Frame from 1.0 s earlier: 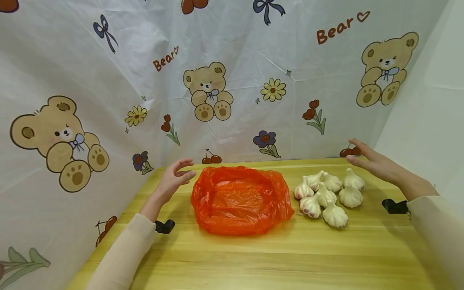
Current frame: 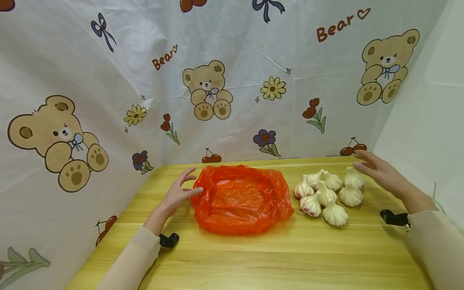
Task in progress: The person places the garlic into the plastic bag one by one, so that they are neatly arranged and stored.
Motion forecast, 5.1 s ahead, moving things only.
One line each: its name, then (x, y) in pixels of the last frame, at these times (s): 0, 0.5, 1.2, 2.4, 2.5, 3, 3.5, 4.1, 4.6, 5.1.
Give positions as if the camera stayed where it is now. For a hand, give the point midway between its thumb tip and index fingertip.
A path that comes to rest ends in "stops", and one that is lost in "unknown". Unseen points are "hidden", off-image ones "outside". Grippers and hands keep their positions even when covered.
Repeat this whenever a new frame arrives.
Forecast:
white garlic bulb: (354, 179) (354, 179) (354, 179) (354, 179) (354, 179) (354, 179) (356, 178) (352, 170) (342, 164) (322, 161)
left hand: (201, 178) (204, 184) (206, 189) stops
right hand: (361, 157) (365, 161) (364, 166) (359, 171) (358, 172) (356, 179) (357, 177) (356, 168) (346, 163) (327, 160)

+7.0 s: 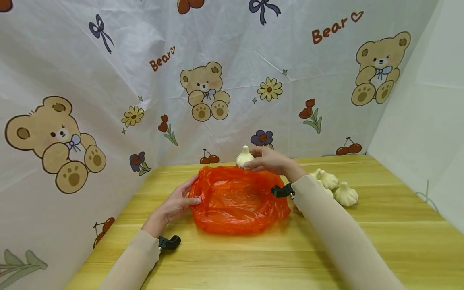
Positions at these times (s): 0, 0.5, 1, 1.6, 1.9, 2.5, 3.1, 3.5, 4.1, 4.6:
white garlic bulb: (245, 159) (229, 164) (222, 172) (221, 179) stops
right hand: (246, 161) (231, 168) (223, 175) (223, 181) (223, 183) (224, 184) (224, 184) (225, 180) (226, 177) (234, 181)

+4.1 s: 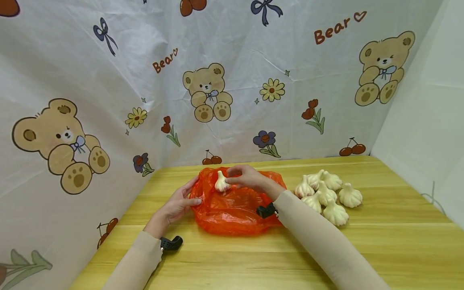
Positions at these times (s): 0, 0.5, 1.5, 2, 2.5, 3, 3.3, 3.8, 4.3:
right hand: (229, 177) (237, 182) (277, 188) (305, 186) (330, 192) (332, 201) (335, 208) (337, 215) (334, 211)

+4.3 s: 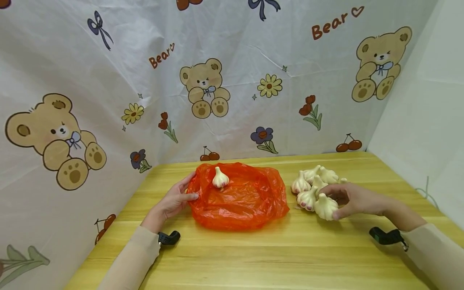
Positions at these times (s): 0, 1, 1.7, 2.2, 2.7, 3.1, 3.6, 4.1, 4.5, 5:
white garlic bulb: (326, 207) (289, 185) (267, 173) (248, 165) (238, 163) (234, 167) (234, 171) (235, 174) (235, 177) (235, 178)
right hand: (330, 206) (291, 188) (268, 175) (248, 168) (238, 166) (234, 172) (236, 175) (238, 176) stops

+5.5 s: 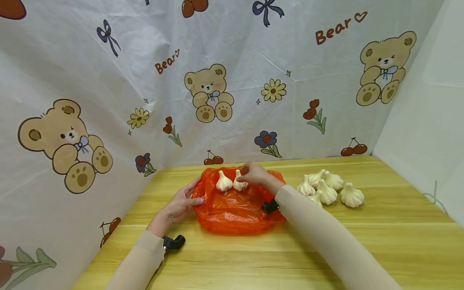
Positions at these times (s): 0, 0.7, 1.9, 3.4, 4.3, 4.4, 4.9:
purple-streaked garlic bulb: (315, 201) (315, 201) (315, 201) (315, 201) (311, 209) stops
right hand: (242, 177) (242, 171) (274, 172) (312, 197) (310, 209) stops

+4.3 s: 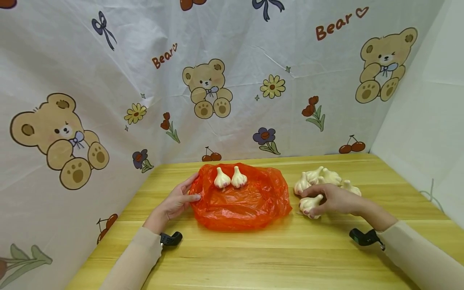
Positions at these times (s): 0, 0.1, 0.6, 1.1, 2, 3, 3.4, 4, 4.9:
purple-streaked garlic bulb: (310, 206) (310, 207) (309, 208) (310, 196) (286, 175) (250, 167) (251, 171) (254, 176) (257, 182)
right hand: (309, 207) (309, 207) (309, 208) (309, 197) (285, 177) (249, 172) (251, 174) (254, 178) (257, 174)

